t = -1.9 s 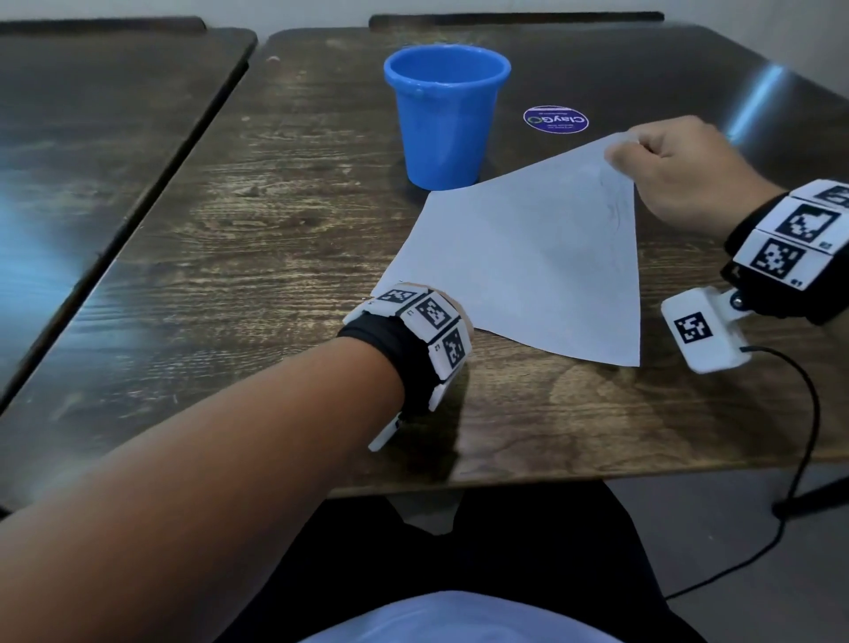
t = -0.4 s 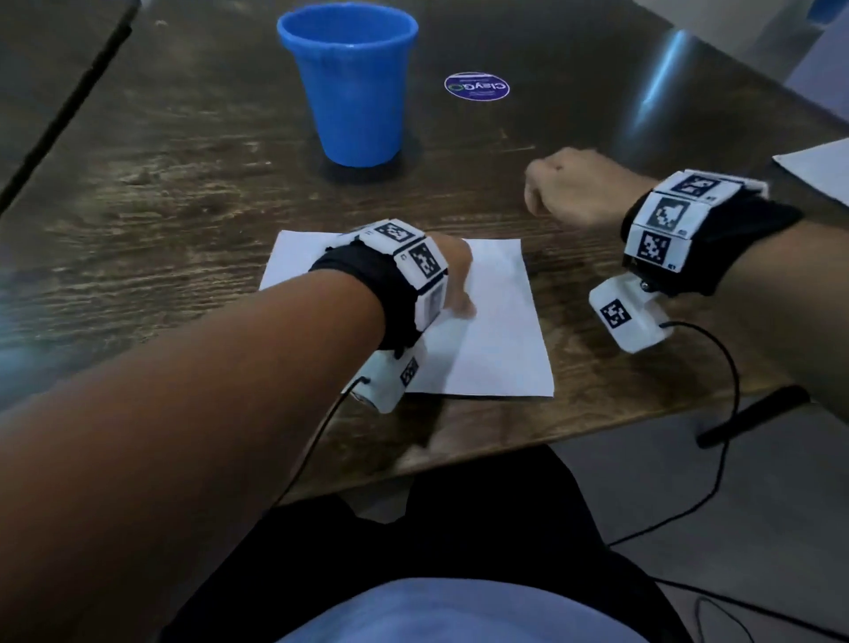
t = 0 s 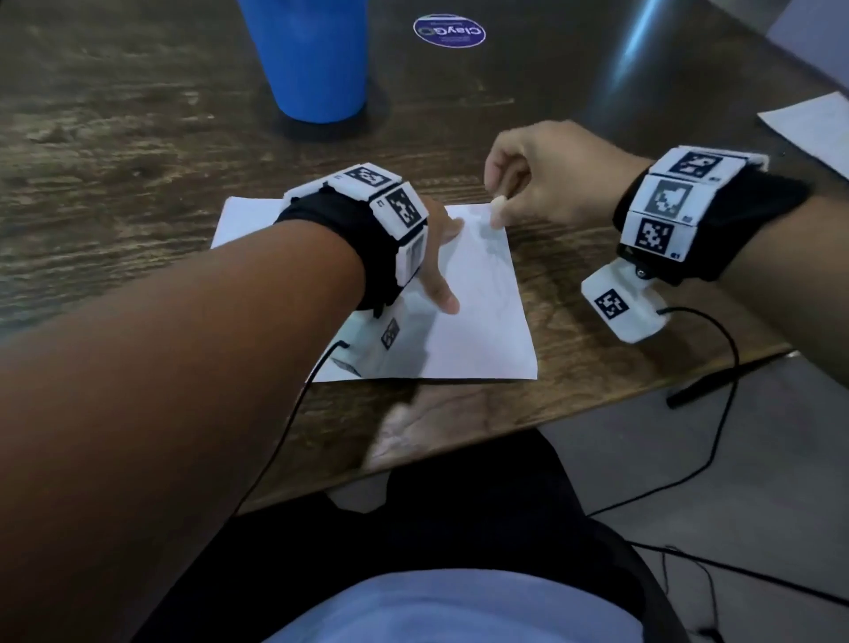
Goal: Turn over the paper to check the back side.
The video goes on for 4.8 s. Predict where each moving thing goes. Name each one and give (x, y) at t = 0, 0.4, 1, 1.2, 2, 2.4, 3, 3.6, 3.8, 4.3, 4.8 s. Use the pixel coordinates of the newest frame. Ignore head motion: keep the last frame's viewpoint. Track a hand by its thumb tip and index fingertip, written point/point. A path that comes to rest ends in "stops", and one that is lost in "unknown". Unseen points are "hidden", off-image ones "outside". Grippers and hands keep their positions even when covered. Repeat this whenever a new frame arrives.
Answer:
small white eraser: (497, 208) (474, 235) (493, 242) (501, 259) (495, 218) (501, 234) (505, 269) (506, 253) (509, 274) (514, 281) (516, 279)
left hand: (457, 303)/(454, 213) (484, 297)/(469, 221) (482, 306)/(475, 213) (483, 310)/(477, 214) (484, 314)/(476, 213) stops
right hand: (491, 224)/(492, 196) (478, 236)/(458, 226) (492, 240)/(488, 237) (497, 260)/(489, 259) (492, 215)/(490, 218) (498, 230)/(496, 232) (499, 271)/(497, 271) (503, 251)/(499, 250) (504, 273)/(504, 273) (511, 279)/(510, 282) (513, 278)/(513, 282)

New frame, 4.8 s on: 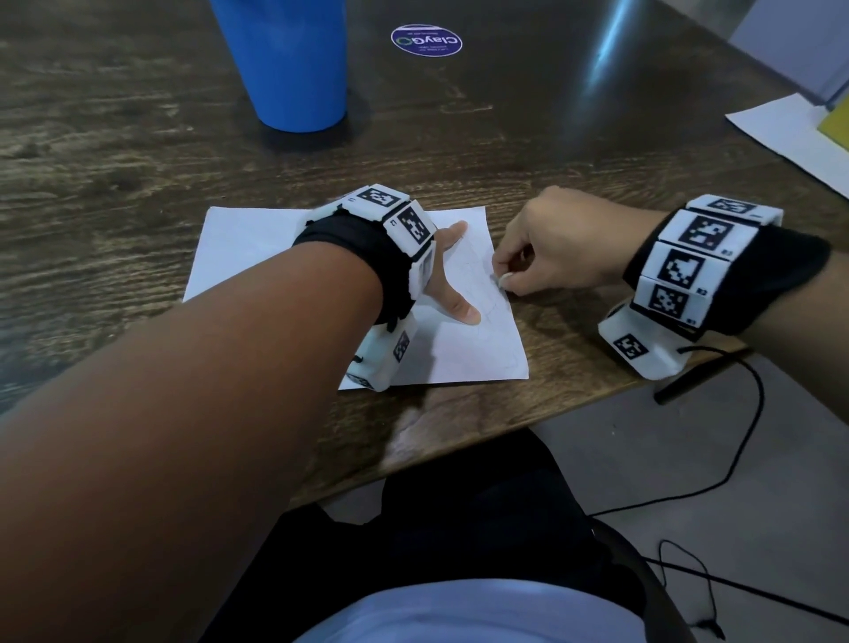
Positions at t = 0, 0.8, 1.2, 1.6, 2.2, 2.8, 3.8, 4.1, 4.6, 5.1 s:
small white eraser: (503, 281) (479, 236) (474, 246) (468, 224) (454, 226) (472, 261) (438, 231) (442, 246) (450, 277) (469, 293)
left hand: (472, 320)/(461, 219) (473, 315)/(459, 215) (471, 316)/(451, 223) (476, 318)/(443, 219) (475, 317)/(446, 216) (483, 319)/(443, 211) (443, 324)/(416, 212) (448, 324)/(414, 212) (461, 327)/(418, 211) (454, 328)/(438, 219)
right hand: (500, 280)/(500, 284) (478, 233)/(476, 235) (470, 244)/(469, 245) (467, 219)/(466, 220) (453, 223)/(454, 226) (470, 261)/(475, 260) (442, 228)/(443, 233) (441, 246)/(444, 248) (450, 278)/(448, 278) (466, 294)/(462, 295)

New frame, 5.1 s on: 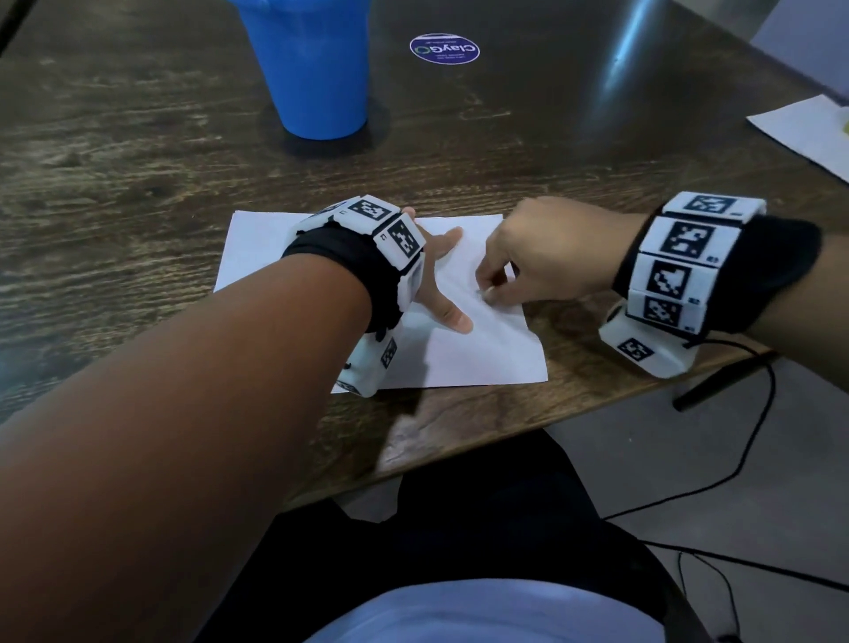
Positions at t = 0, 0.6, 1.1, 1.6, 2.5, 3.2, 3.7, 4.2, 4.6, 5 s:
white sheet of paper: (411, 316) (425, 332) (433, 345) (433, 352) stops
small white eraser: (487, 294) (497, 306) (498, 300) (507, 301) (490, 313) (498, 306) (491, 342) (483, 276) (489, 285) (495, 311)
left hand: (472, 329)/(456, 222) (484, 348)/(476, 250) (492, 358)/(487, 257) (493, 363)/(488, 255) (493, 370)/(491, 261) (490, 370)/(490, 254) (492, 375)/(467, 245) (480, 372)/(468, 246) (484, 374)/(467, 244) (489, 375)/(466, 242)
right hand: (484, 295)/(480, 297) (496, 305)/(489, 302) (499, 298)/(493, 295) (507, 299)/(511, 303) (489, 312)/(485, 307) (494, 306)/(490, 301) (489, 346)/(484, 340) (482, 276)/(481, 275) (486, 283)/(485, 283) (493, 311)/(493, 309)

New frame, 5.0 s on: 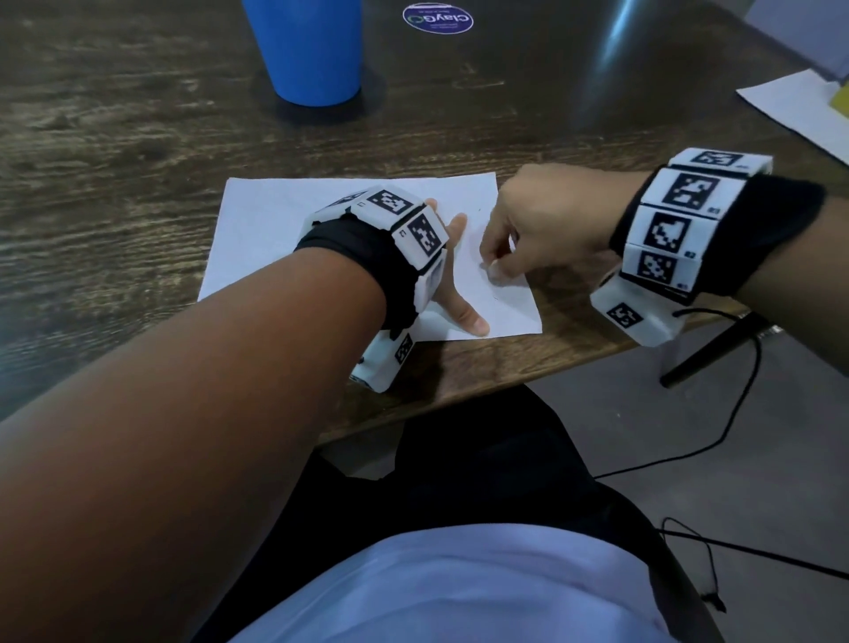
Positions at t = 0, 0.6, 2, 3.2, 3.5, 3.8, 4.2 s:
small white eraser: (491, 270) (457, 273) (462, 294) (474, 315) (497, 323) (481, 321) (494, 308)
left hand: (485, 332)/(463, 206) (439, 325)/(436, 208) (453, 326)/(436, 214) (420, 325)/(448, 220) (446, 327)/(453, 216) (443, 331)/(454, 220) (439, 330)/(453, 219)
right hand: (489, 270)/(489, 269) (457, 273)/(458, 275) (460, 296)/(460, 292) (471, 319)/(480, 317) (497, 325)/(511, 323) (479, 322)/(488, 319) (492, 312)/(498, 306)

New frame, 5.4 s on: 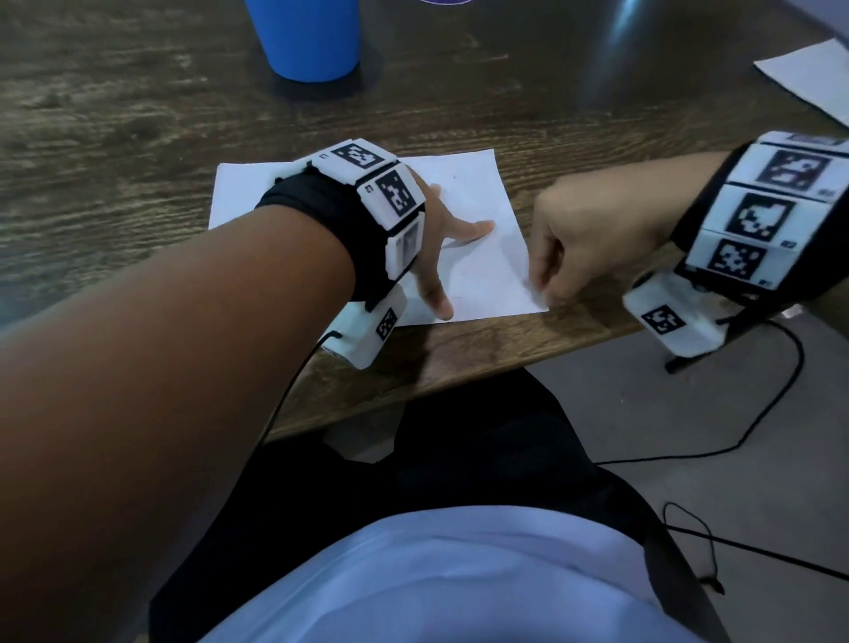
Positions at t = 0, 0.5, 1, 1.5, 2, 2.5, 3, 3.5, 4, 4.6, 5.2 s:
small white eraser: (541, 297) (551, 305) (552, 304) (511, 269) (486, 245) (469, 217) (453, 227) (443, 206) (482, 200) (465, 198) (436, 166)
left hand: (448, 317)/(491, 215) (448, 317)/(491, 212) (448, 314)/(493, 209) (448, 313)/(490, 211) (448, 320)/(438, 190) (448, 314)/(416, 204) (457, 321)/(401, 234) (454, 319)/(403, 237) (455, 320)/(414, 191) (447, 319)/(417, 182) (446, 314)/(398, 213)
right hand: (542, 301)/(546, 301) (555, 314)/(548, 315) (549, 310)/(547, 308) (509, 277)/(512, 277) (483, 245)/(485, 244) (473, 215)/(477, 214) (454, 227)/(456, 226) (442, 204)/(444, 204) (482, 201)/(482, 199) (467, 199)/(469, 200) (444, 168)/(441, 170)

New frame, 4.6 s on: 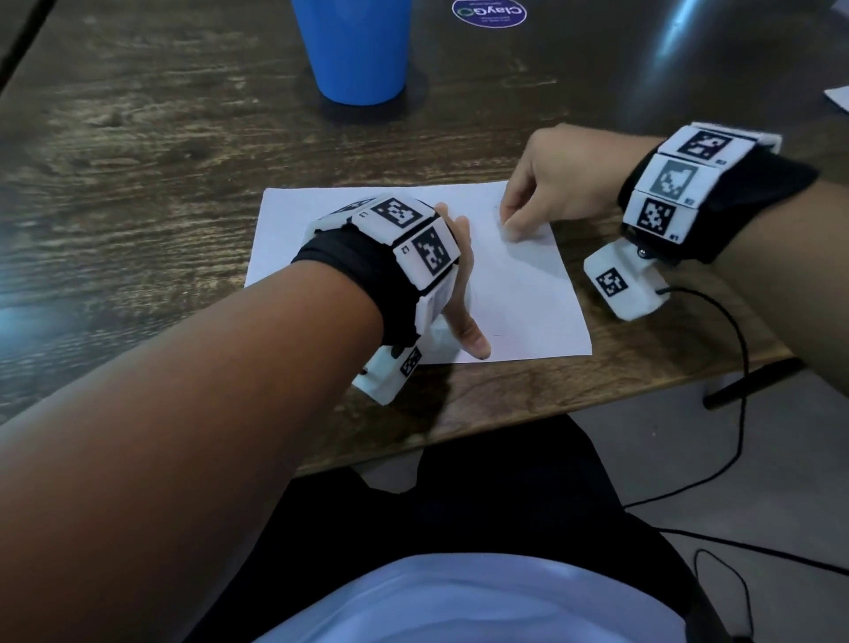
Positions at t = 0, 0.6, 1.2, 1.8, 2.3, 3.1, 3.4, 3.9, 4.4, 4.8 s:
white sheet of paper: (478, 273) (478, 273) (478, 273) (478, 273) (468, 266) (436, 286) (448, 210) (431, 187) (433, 187) (432, 203)
small white eraser: (507, 232) (479, 197) (484, 164) (549, 164) (567, 168) (525, 87) (564, 14) (512, 7) (549, 27) (537, 39)
left hand: (482, 356)/(458, 212) (481, 352)/(437, 242) (485, 351)/(426, 241) (488, 351)/(423, 256) (487, 349)/(425, 246) (460, 226)/(466, 138) (377, 267)/(376, 271) (359, 247)/(364, 258) (334, 305)/(331, 305) (319, 261)/(333, 218)
right hand: (509, 233)/(511, 233) (487, 199)/(484, 202) (488, 160)/(483, 166) (520, 197)/(550, 197) (535, 204)/(540, 188) (515, 109)/(514, 101) (550, 33)/(540, 36) (499, 22)/(493, 19) (540, 37)/(531, 47) (530, 52)/(519, 56)

